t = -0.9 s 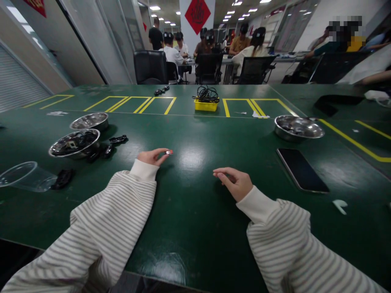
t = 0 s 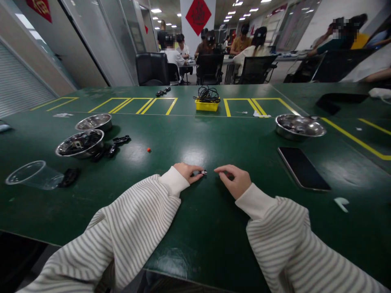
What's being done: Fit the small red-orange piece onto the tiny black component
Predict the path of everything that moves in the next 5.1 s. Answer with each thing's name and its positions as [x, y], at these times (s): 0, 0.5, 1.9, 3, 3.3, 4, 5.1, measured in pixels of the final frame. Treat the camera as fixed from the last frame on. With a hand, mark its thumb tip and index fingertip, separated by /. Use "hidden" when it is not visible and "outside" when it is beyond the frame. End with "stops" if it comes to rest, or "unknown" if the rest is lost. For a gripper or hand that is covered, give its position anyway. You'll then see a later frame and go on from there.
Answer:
small red-orange piece: [149, 150] [150, 149] [214, 177] [213, 174] [212, 175] [209, 173] [148, 152]
tiny black component with metal contacts: [203, 173] [204, 174] [209, 176] [207, 174] [206, 175] [205, 173] [183, 161]
left hand: [201, 175]/[201, 168] [150, 148]/[146, 149] [207, 179]/[207, 173] [207, 178]/[207, 172] [207, 178]/[208, 172] [207, 177]/[206, 170] [181, 163]/[179, 159]
right hand: [222, 173]/[215, 172] [221, 174]/[214, 173] [214, 181]/[211, 176] [217, 177]/[212, 173] [217, 178]/[211, 174] [216, 179]/[211, 175] [218, 176]/[212, 175]

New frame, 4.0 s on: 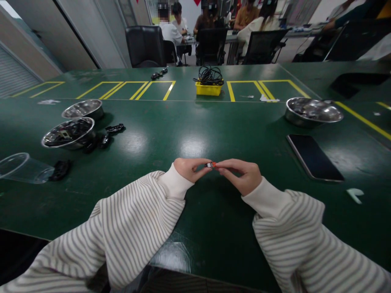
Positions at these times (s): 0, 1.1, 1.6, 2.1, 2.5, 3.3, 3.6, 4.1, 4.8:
small red-orange piece: [213, 164] [144, 142] [163, 149] [187, 158] [209, 167] [220, 166] [220, 168] [218, 168] [214, 170]
tiny black component with metal contacts: [209, 165] [183, 151] [203, 164] [203, 164] [203, 164] [203, 163] [203, 163] [209, 168] [209, 170]
left hand: [210, 168]/[209, 161] [181, 154]/[179, 149] [161, 142]/[151, 136] unknown

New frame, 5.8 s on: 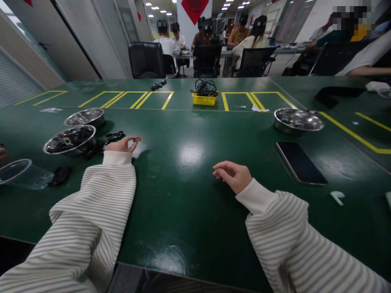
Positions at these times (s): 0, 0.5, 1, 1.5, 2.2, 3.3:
small red-orange piece: [139, 139] [143, 142] [148, 144] [148, 144] [194, 162] [209, 174]
tiny black component with metal contacts: [136, 140] [148, 139] [205, 176] stops
left hand: [139, 143]/[134, 139] [149, 143]/[145, 140] [203, 180]/[200, 175] [191, 170]/[184, 156] [192, 165]/[189, 159] [205, 178]/[203, 173]
right hand: [218, 170]/[214, 169] [218, 171]/[214, 169] [218, 171]/[213, 170] [217, 172]/[213, 172] [215, 169]/[208, 167] [210, 178]/[209, 174]

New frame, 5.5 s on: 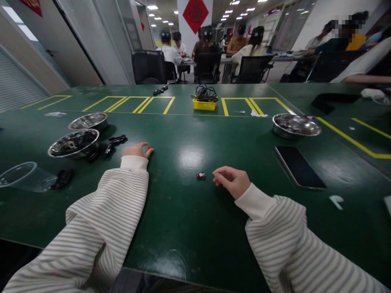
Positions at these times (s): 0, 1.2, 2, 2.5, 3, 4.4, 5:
small red-orange piece: hidden [209, 175] [207, 175] [155, 145] [144, 148] [157, 146] [207, 175]
tiny black component with metal contacts: [201, 176] [204, 177] [202, 175] [151, 146] [140, 148] [208, 177] [208, 177]
left hand: [156, 149]/[150, 146] [203, 180]/[202, 175] [203, 179]/[201, 174] [154, 150]/[150, 147] [138, 148]/[135, 145] [157, 147]/[152, 143] [206, 177]/[204, 172]
right hand: [215, 176]/[214, 176] [209, 181]/[209, 177] [211, 180]/[207, 174] [212, 181]/[206, 176] [211, 182]/[206, 181] [215, 177]/[210, 172] [214, 174]/[211, 172]

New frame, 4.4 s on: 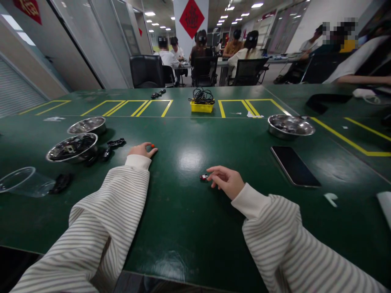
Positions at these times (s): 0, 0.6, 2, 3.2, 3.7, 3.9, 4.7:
small red-orange piece: [155, 149] [204, 176] [210, 176] [208, 178] [155, 150] [148, 151] [151, 149]
tiny black component with metal contacts: [204, 177] [204, 177] [204, 176] [204, 178] [151, 150] [144, 151] [202, 176]
left hand: [155, 149]/[150, 146] [203, 178]/[202, 174] [204, 180]/[202, 175] [205, 182]/[205, 176] [154, 152]/[151, 147] [143, 151]/[142, 147] [178, 160]/[172, 154]
right hand: [212, 178]/[207, 172] [211, 175]/[208, 173] [211, 181]/[209, 176] [211, 179]/[210, 177] [211, 180]/[210, 181] [213, 178]/[212, 179] [216, 171]/[220, 177]

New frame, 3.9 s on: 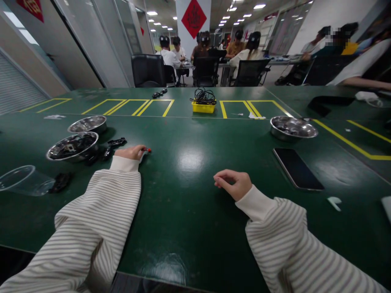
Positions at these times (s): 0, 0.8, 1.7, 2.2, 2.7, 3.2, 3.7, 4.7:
small red-orange piece: [150, 151] [153, 149] [209, 178] [210, 178] [211, 179] [212, 181] [210, 177] [156, 142]
tiny black component with metal contacts: [146, 151] [204, 178] [204, 177] [204, 177] [207, 179] [207, 180] [204, 177] [173, 155]
left hand: [145, 151]/[143, 147] [179, 160]/[173, 154] [207, 180]/[207, 174] [206, 182]/[203, 172] [209, 183]/[206, 177] [209, 184]/[207, 179] [207, 180]/[204, 175] [174, 158]/[170, 154]
right hand: [216, 180]/[214, 180] [218, 173]/[222, 178] [214, 178]/[213, 180] [213, 177]/[215, 174] [211, 178]/[213, 177] [211, 181]/[211, 179] [211, 179]/[208, 176] [218, 175]/[214, 172]

